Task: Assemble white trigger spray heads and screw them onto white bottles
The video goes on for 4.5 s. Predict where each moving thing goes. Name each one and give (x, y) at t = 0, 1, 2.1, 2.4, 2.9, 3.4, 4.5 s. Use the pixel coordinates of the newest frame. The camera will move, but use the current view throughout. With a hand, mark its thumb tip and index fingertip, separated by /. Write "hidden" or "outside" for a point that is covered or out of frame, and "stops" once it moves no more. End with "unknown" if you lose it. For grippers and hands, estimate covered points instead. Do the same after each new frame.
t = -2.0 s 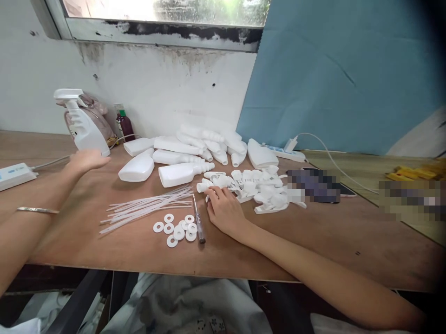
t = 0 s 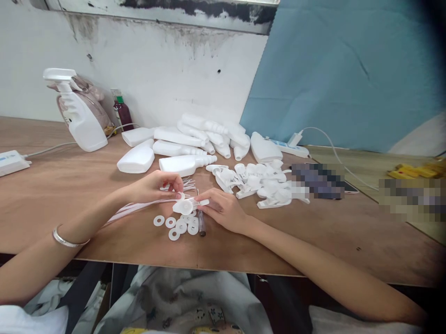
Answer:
white trigger spray head: (187, 206) (190, 202) (194, 206) (195, 205) (197, 206) (198, 207) (202, 203)
white ring gasket: (181, 195) (188, 200) (191, 206) (194, 203) (198, 203) (197, 203) (199, 199)
left hand: (182, 197)/(179, 194) (188, 212)/(189, 202) (191, 214)/(191, 207) (191, 212)/(192, 207) (191, 209)/(197, 205) (189, 212)/(197, 209) (193, 206)/(196, 198)
right hand: (200, 207)/(197, 202) (201, 202)/(199, 199) (199, 212)/(193, 209) (198, 213)/(195, 204) (199, 212)/(198, 208) (199, 214)/(198, 209) (201, 209)/(205, 196)

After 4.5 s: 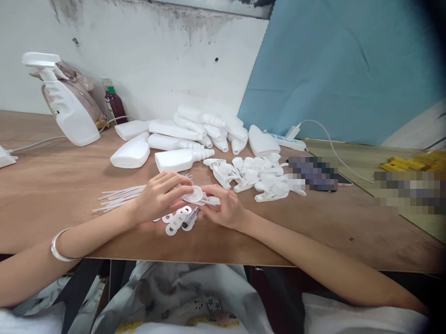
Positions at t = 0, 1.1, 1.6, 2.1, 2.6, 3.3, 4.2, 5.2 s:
thin white dip tube: hidden hidden hidden hidden hidden (169, 183) (143, 143) (151, 132)
left hand: (190, 200)/(193, 193) (186, 200)/(194, 199) (189, 203)/(194, 199) (187, 198)/(197, 192) (178, 185)/(177, 183) (171, 180)/(165, 185) (145, 138)/(143, 140) (157, 151)/(158, 151)

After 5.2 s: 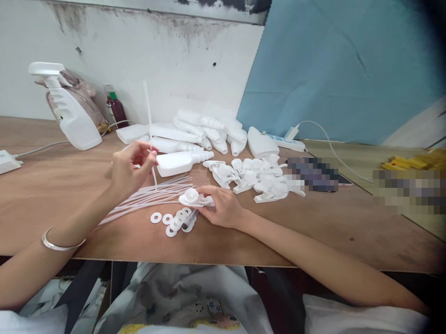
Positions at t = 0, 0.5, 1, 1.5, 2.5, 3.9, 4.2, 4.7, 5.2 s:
thin white dip tube: (151, 135) (176, 160) (183, 180) (179, 144) (165, 144) (132, 145) (131, 146) (128, 141) (143, 128)
left hand: (157, 154)/(158, 154) (177, 183)/(175, 184) (181, 185)/(176, 187) (177, 170)/(177, 180) (176, 176)/(172, 181) (188, 188)/(183, 197) (188, 189)/(184, 196) (190, 190)/(186, 194) (192, 188)/(188, 186)

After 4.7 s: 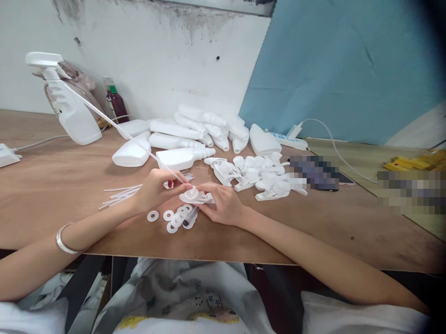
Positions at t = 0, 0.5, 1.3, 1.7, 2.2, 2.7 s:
thin white dip tube: (129, 135) (144, 123) (137, 133) (127, 141) (122, 153) (137, 147)

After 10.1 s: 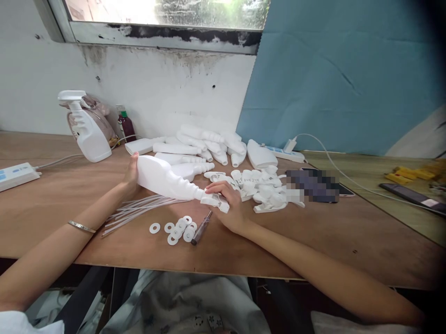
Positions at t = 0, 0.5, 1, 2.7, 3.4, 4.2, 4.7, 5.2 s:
white trigger spray head: (215, 201) (218, 201) (223, 190) (218, 199) (218, 195) (225, 190) (226, 195) (224, 195)
right hand: (206, 199)/(207, 194) (206, 200)/(208, 192) (209, 192)/(212, 189) (205, 200)/(209, 191) (203, 202)/(208, 194) (210, 192)/(211, 190) (209, 196)/(211, 191) (208, 195)/(212, 184)

